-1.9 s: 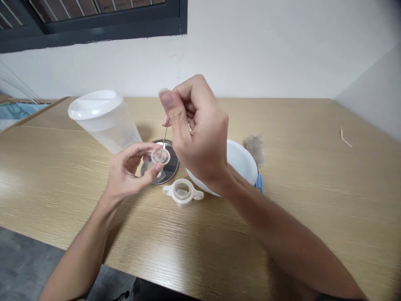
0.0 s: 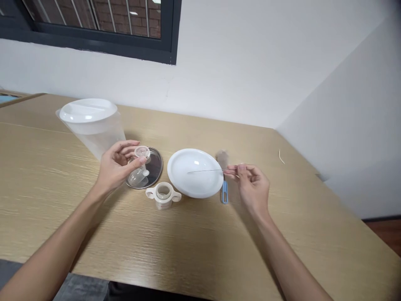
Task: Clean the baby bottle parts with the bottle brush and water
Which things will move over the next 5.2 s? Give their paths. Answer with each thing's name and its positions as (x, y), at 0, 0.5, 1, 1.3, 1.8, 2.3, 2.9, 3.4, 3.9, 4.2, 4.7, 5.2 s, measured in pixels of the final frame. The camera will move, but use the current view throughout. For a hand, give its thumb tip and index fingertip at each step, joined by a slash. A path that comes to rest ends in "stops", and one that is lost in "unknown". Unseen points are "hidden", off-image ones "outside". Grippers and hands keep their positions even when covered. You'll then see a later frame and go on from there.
clear bottle nipple with straw: (142, 154) (147, 157) (150, 157) (153, 158) stops
thin wire straw brush: (212, 171) (217, 172) (227, 170) (235, 171) (223, 175) (205, 173) stops
baby bottle with white handles: (164, 196) (164, 196) (164, 196) (164, 196) (164, 196) (164, 196) (162, 196) (158, 187) (149, 170) (146, 170) (147, 171) (149, 175)
blue-handled bottle brush: (224, 177) (224, 177) (224, 177) (224, 177) (224, 177) (224, 177) (225, 178) (239, 169) (248, 158) (231, 169) (212, 185) (212, 193)
left hand: (147, 159)/(138, 144) (154, 157)/(147, 152) (161, 149)/(152, 151) (162, 152)/(152, 154) (146, 148)/(138, 161) unknown
right hand: (238, 162)/(236, 167) (249, 166)/(244, 171) (263, 167)/(253, 172) (272, 166)/(261, 171) (247, 169)/(240, 174) (236, 176)/(235, 175) (221, 186)/(224, 193) (239, 171)/(238, 177) (252, 170)/(253, 170) (245, 182)/(239, 179) (227, 195)/(220, 190) (225, 199)/(218, 195)

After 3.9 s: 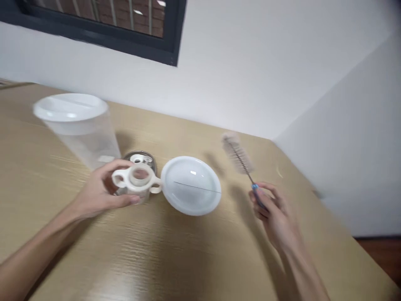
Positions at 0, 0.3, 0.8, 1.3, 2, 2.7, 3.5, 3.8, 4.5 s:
baby bottle with white handles: (138, 182) (134, 182) (134, 183) (136, 191) (139, 193) (141, 197) (144, 199) (143, 221) (139, 231)
blue-handled bottle brush: (248, 173) (230, 186) (208, 204) (208, 213) (210, 221) (211, 226) (218, 205) (227, 199) (215, 188)
left hand: (137, 197)/(135, 169) (142, 197)/(140, 168) (143, 195)/(145, 172) (141, 199)/(151, 181) (141, 202)/(153, 186) (139, 207)/(153, 195) (147, 210)/(155, 184) (144, 244)/(161, 193) (154, 233)/(161, 207)
right hand: (253, 187)/(252, 186) (245, 202)/(237, 196) (225, 216)/(218, 211) (223, 222)/(215, 216) (222, 230)/(212, 223) (225, 233)/(229, 247) (244, 209)/(244, 203) (258, 181)/(261, 183) (239, 163)/(242, 170)

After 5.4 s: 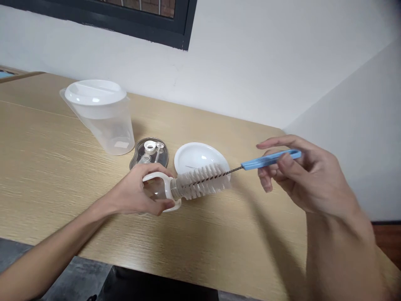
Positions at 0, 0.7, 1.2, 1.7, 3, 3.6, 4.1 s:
baby bottle with white handles: (159, 191) (154, 183) (153, 186) (154, 188) stops
blue-handled bottle brush: (233, 171) (214, 187) (213, 188) (211, 190) stops
left hand: (173, 202)/(172, 182) (159, 191)/(166, 172) (156, 196)/(164, 176) (157, 196)/(167, 177) stops
right hand: (274, 154)/(261, 150) (253, 178)/(259, 204) (248, 194)/(248, 185) (245, 185)/(247, 201) (244, 187)/(242, 187) (241, 189)/(240, 182) (243, 188)/(240, 186)

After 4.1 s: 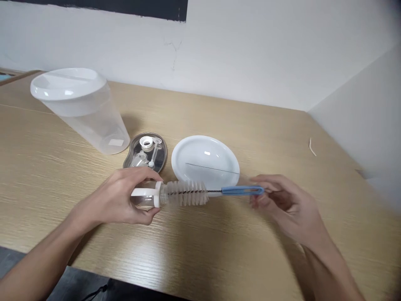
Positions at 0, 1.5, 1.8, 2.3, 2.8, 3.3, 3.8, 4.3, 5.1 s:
right hand: (254, 193)/(251, 190) (257, 187)/(257, 207) (248, 197)/(250, 182) (256, 188)/(255, 193) (256, 188)/(254, 204) (252, 192)/(249, 187) (251, 193)/(251, 180) (253, 190)/(253, 208) (258, 186)/(256, 206)

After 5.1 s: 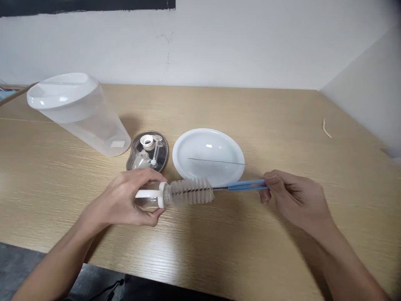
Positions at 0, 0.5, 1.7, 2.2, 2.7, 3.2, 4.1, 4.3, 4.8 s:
baby bottle with white handles: (151, 196) (148, 193) (150, 192) (149, 190) (149, 190) (151, 195) (155, 203) (151, 244) outside
blue-handled bottle brush: (219, 188) (218, 184) (215, 184) (210, 186) (211, 187) (217, 188) (231, 192) (251, 215) outside
left hand: (154, 205)/(164, 183) (155, 202)/(163, 180) (156, 202)/(163, 181) (156, 200)/(161, 180) (154, 200)/(160, 179) (156, 204)/(165, 182) (159, 208)/(167, 187) (157, 249)/(164, 223) outside
right hand: (264, 175)/(264, 197) (263, 181)/(259, 176) (254, 186)/(253, 172) (251, 184)/(246, 186) (255, 191)/(256, 174) (266, 174)/(266, 200) (289, 174)/(291, 202) (326, 192)/(325, 225) outside

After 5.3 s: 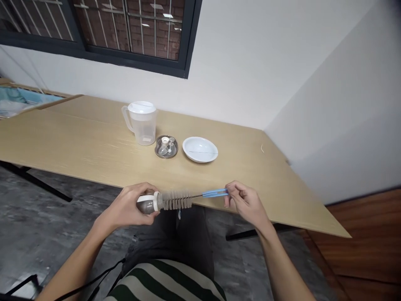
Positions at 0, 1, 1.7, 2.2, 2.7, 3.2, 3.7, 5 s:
baby bottle with white handles: (148, 203) (171, 146) (169, 156) (170, 157) (170, 157) (170, 157) (171, 152) (182, 159)
blue-handled bottle brush: (195, 196) (201, 144) (200, 156) (200, 156) (202, 157) (206, 156) (221, 146) (220, 155)
left hand: (151, 212)/(158, 195) (175, 152)/(176, 145) (175, 159)/(174, 154) (176, 161)/(175, 156) (175, 161)/(174, 156) (175, 160)/(175, 156) (177, 155)/(175, 149) (184, 167)/(184, 153)
right hand: (226, 186)/(226, 197) (221, 139)/(220, 139) (217, 150)/(217, 149) (216, 151)/(216, 149) (218, 150)/(217, 151) (223, 146)/(223, 154) (236, 140)/(237, 148) (221, 156)/(226, 161)

